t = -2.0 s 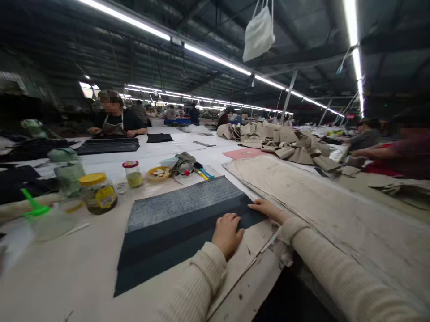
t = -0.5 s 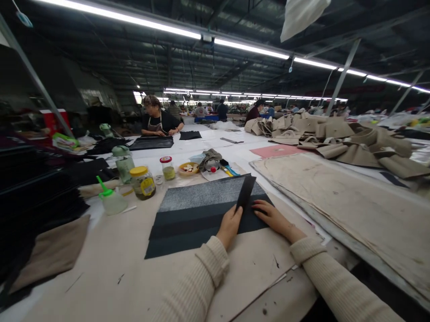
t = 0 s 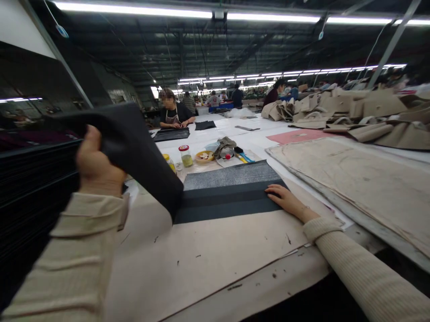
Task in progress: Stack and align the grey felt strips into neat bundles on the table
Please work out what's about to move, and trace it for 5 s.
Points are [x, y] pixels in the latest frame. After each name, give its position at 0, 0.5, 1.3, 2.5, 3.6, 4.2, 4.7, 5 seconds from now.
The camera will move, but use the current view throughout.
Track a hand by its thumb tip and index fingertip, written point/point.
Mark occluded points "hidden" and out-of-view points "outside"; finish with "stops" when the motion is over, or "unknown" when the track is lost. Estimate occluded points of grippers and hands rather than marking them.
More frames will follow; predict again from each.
dark grey felt strip: [144, 157] [134, 232] [222, 265] [234, 245] [222, 247] [216, 253] [225, 258] [228, 255]
left hand: [92, 127]/[108, 115] [202, 214]/[209, 203] [277, 225]/[280, 211] [295, 218]/[299, 217] [280, 219]/[286, 220] [264, 222]/[271, 221] [247, 223]/[257, 222] [251, 226]/[256, 224]
right hand: [269, 196]/[265, 192] [267, 199]/[264, 208] [289, 229]/[294, 234] [308, 223]/[303, 219] [298, 222]/[288, 217] [284, 224]/[279, 221] [274, 224]/[272, 224] [261, 225]/[257, 226]

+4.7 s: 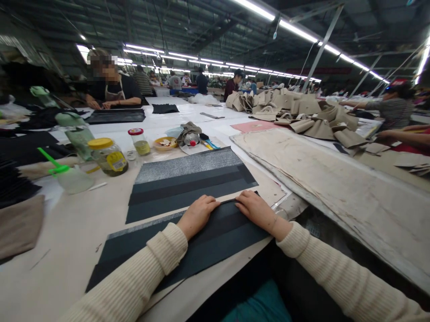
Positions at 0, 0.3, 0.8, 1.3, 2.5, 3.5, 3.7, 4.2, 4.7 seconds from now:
dark grey felt strip: [191, 246] [195, 243] [196, 243] [198, 242] [202, 247] [206, 238] [210, 235] stops
left hand: [213, 207]/[222, 205] [216, 210]/[222, 207] [199, 215]/[206, 212] [179, 218]/[190, 215] [150, 230]/[162, 227] [113, 246]/[129, 239] [112, 246]/[128, 240] [93, 254]/[112, 245] [73, 261]/[93, 255]
right hand: [237, 204]/[235, 204] [226, 207]/[223, 209] [216, 212]/[215, 212] [208, 214]/[207, 216] [180, 229]/[177, 230] [150, 238]/[145, 240] [141, 243]/[138, 244] [128, 245]/[125, 247] [123, 246]/[122, 247]

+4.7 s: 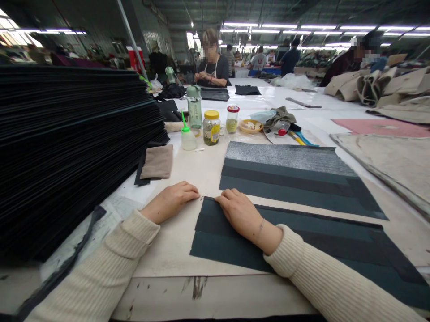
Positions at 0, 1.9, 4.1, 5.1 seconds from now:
dark grey felt strip: [299, 240] [189, 207] stops
dark grey felt strip: [292, 177] [292, 177] hidden [268, 224]
left hand: [193, 197]/[201, 199] [169, 213]/[169, 210] unknown
right hand: [222, 205]/[219, 205] [412, 303]/[384, 277] [396, 198]/[361, 198] [393, 239]/[379, 231]

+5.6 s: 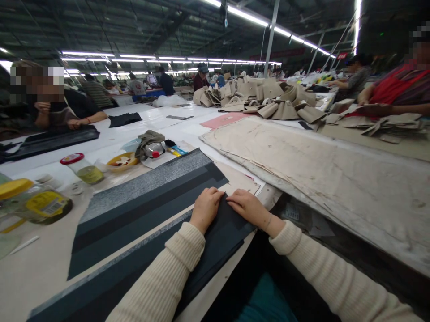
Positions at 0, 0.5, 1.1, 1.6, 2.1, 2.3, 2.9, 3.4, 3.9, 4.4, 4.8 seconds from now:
dark grey felt strip: [155, 268] [153, 269] [150, 274] [164, 273] [164, 275] [162, 280] [160, 284] [165, 281] [165, 280] [164, 283] [164, 284]
left hand: [220, 197]/[225, 195] [221, 199]/[225, 197] [209, 206]/[214, 203] [196, 214]/[205, 209] [189, 220]/[198, 216] [177, 227]/[187, 221] [159, 239]/[171, 231] [149, 247]/[162, 239] [134, 258]/[149, 248] [108, 277]/[126, 265] [70, 301]/[96, 283]
right hand: [230, 203]/[226, 202] [229, 199]/[218, 187] [226, 201]/[217, 200] [221, 205]/[219, 205] [205, 214]/[205, 214] [203, 214]/[205, 214] [188, 226]/[190, 224] [171, 239]/[175, 238] [155, 252]/[156, 251] [134, 266]/[136, 267] [124, 271]/[129, 271]

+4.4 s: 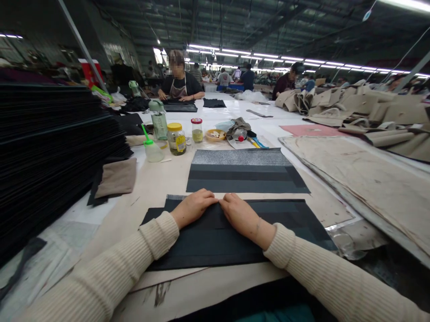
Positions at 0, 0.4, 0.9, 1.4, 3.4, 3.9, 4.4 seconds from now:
dark grey felt strip: [236, 233] [238, 233] [239, 232] [237, 232] [224, 196] [227, 230] [287, 219]
left hand: [212, 202]/[219, 203] [195, 201]/[204, 202] [183, 202]/[192, 202] [171, 203]/[182, 203] unknown
right hand: [226, 207]/[223, 208] [221, 206]/[220, 208] [211, 208]/[207, 209] [196, 208]/[193, 209] [346, 230]/[327, 217] [326, 260]/[306, 247] [327, 214]/[316, 207]

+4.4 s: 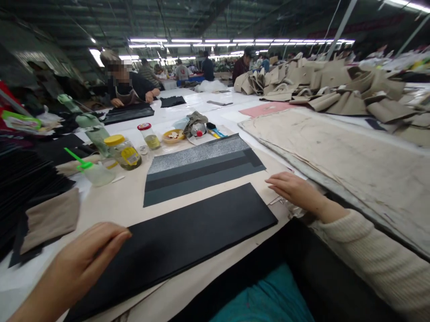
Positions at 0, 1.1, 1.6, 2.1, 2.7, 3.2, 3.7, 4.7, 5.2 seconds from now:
dark grey felt strip: [202, 169] [181, 172] [186, 174] [193, 178] [208, 209] [198, 208] [203, 206] [210, 200] [209, 201]
right hand: [273, 187]/[265, 183] [246, 166]/[241, 163] [247, 166]/[241, 163] [255, 158]/[245, 175] [262, 187]/[258, 187] [268, 182]/[264, 181] [268, 182]/[264, 181] [267, 179]/[258, 176] [262, 180]/[258, 182]

